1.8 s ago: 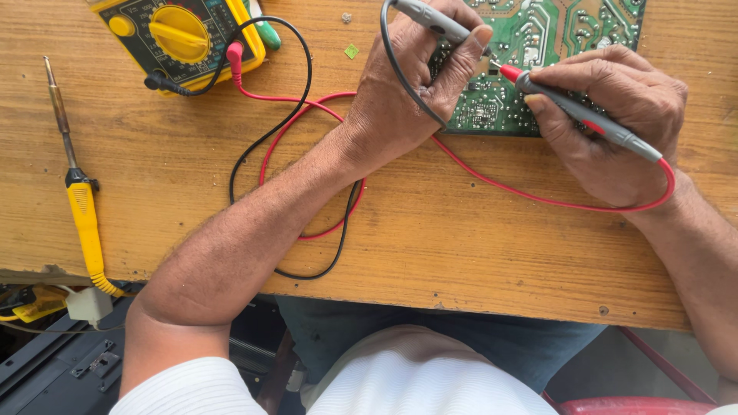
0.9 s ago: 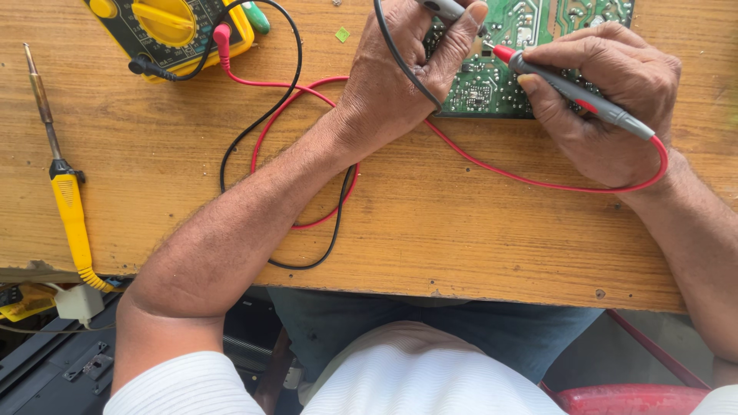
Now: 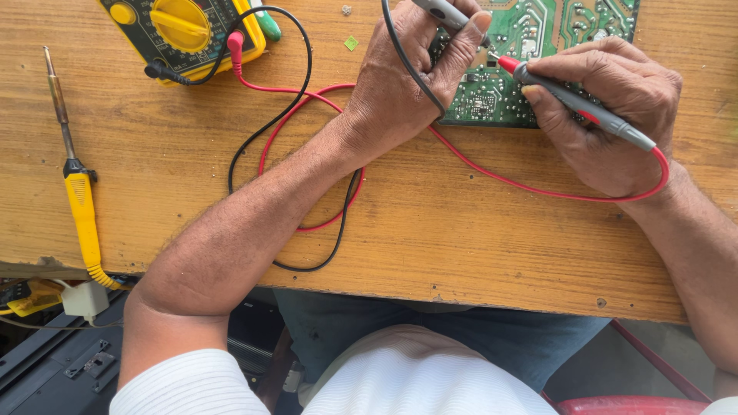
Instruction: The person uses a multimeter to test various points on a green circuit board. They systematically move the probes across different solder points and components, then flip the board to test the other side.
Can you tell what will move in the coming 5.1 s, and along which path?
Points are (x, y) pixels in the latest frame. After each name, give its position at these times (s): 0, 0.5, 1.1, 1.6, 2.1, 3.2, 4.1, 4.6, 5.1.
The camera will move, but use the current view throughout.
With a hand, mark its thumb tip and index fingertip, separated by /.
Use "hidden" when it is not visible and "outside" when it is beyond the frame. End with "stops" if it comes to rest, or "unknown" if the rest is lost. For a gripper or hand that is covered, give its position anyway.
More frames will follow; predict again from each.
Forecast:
grey probe with red lead: (578, 104) (578, 104) (589, 102) (591, 91) (591, 100) (583, 103) (577, 102) stops
grey probe with black lead: (450, 16) (449, 15) (450, 6) (452, 1) (455, 6) (438, 10) stops
left hand: (483, 28)/(477, 25) (484, 27)/(475, 28) (490, 25)/(482, 26) (500, 14)/(481, 16) (492, 20)/(480, 22) (481, 24)/(471, 29) (482, 26)/(465, 38) (482, 22)/(465, 35) (481, 23)/(465, 28)
right hand: (532, 90)/(540, 76) (537, 89)/(542, 76) (552, 81)/(557, 76) (552, 86)/(561, 73) (552, 84)/(559, 80) (536, 83)/(544, 74) stops

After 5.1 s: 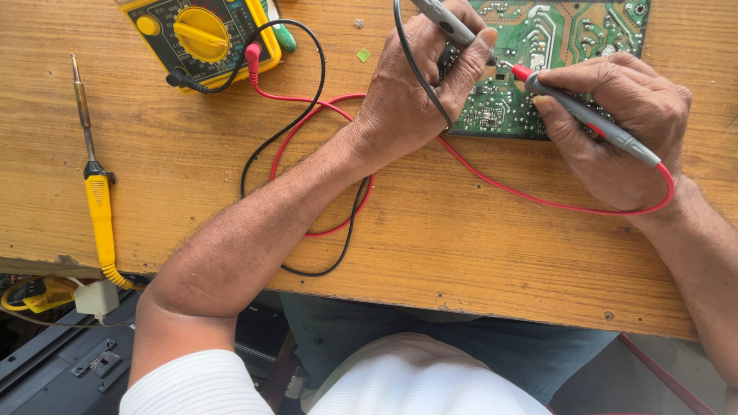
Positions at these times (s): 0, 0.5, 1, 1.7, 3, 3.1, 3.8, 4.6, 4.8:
grey probe with black lead: (449, 23) (453, 24) (463, 15) (462, 13) (446, 26) (447, 27) (450, 30) stops
left hand: (491, 37)/(475, 42) (493, 39)/(479, 44) (501, 37)/(485, 39) (502, 36)/(489, 34) (490, 42)/(477, 54) (492, 45)/(477, 55) (494, 48)/(481, 54) (499, 49)/(484, 55) (501, 49)/(486, 53)
right hand: (541, 99)/(549, 86) (541, 100)/(548, 86) (557, 100)/(558, 87) (556, 98)/(559, 82) (541, 99)/(546, 88) stops

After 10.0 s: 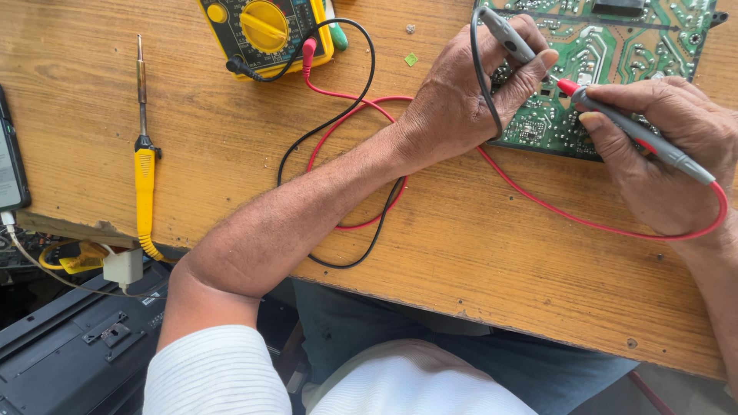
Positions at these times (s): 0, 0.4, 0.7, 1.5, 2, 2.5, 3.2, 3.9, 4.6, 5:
grey probe with red lead: (634, 130) (636, 130) (637, 132) (639, 131) (639, 131) (637, 132) (632, 135) (637, 139) (672, 149) (661, 154)
grey probe with black lead: (510, 39) (511, 40) (512, 38) (513, 37) (513, 38) (512, 37) (502, 41) (465, 23) (420, 13) (413, 12)
left hand: (554, 66)/(538, 64) (554, 65)/(540, 63) (555, 65)/(541, 60) (556, 65)/(542, 61) (556, 66)/(542, 62) (554, 66)/(540, 62) (549, 64)/(534, 70) (516, 39)/(514, 47) (465, 21)/(473, 29) (453, 14)/(461, 31)
right hand: (586, 117)/(595, 101) (587, 120)/(595, 102) (589, 120)/(596, 102) (591, 121)/(600, 103) (589, 119)/(599, 103) (589, 120)/(597, 103) (589, 117)/(595, 105) (589, 118)/(598, 104) (625, 122)/(632, 111) (628, 122)/(634, 106)

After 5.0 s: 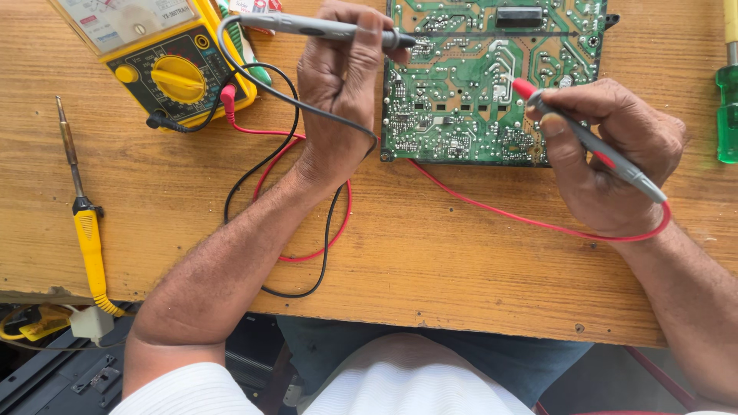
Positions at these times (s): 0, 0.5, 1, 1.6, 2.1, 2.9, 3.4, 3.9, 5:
green and brown circuit board: (492, 71) (492, 71) (514, 60) (500, 50) (504, 94) (466, 163) (466, 134) hidden hidden
grey probe with red lead: (588, 139) (647, 79) (663, 56) (666, 70) (678, 121) (613, 157) (585, 130) (569, 170) (520, 235)
grey probe with black lead: (332, 30) (346, 33) (326, 23) outside (327, 28) (336, 122) (373, 89) hidden hidden
left hand: (370, 29)/(385, 42) (343, 13)/(368, 25) (322, 6)/(351, 33) outside (284, 10)/(312, 35) (338, 103)/(367, 120) (389, 76)/(403, 95) unknown
right hand: (555, 112)/(559, 96) (596, 75)/(634, 31) (597, 59)/(645, 1) (591, 41)/(685, 18) (680, 58)/(688, 52) (583, 144)/(602, 130) (564, 103)/(564, 96) (529, 140)/(534, 125) (484, 233)/(480, 220)

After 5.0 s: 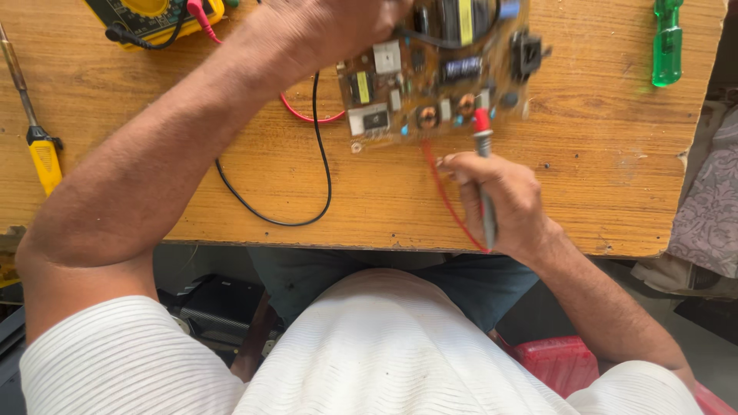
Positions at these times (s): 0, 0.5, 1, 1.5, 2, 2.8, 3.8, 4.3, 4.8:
green and brown circuit board: hidden hidden (471, 50) (471, 50) (471, 50) (471, 50) (457, 32) (443, 30) (437, 64)
grey probe with red lead: (485, 179) (473, 232) (630, 58) (603, 43) (634, 36) (568, 65) (566, 47) (524, 88) (580, 79)
grey probe with black lead: hidden hidden (338, 8) outside (341, 10) (407, 100) (386, 54) (366, 29) (386, 60)
right hand: (452, 180)/(449, 166) (437, 291)/(433, 260) (634, 32)/outside (589, 4)/outside outside (549, 33)/(513, 28) (546, 8)/outside (487, 61)/(487, 41) (541, 41)/(544, 29)

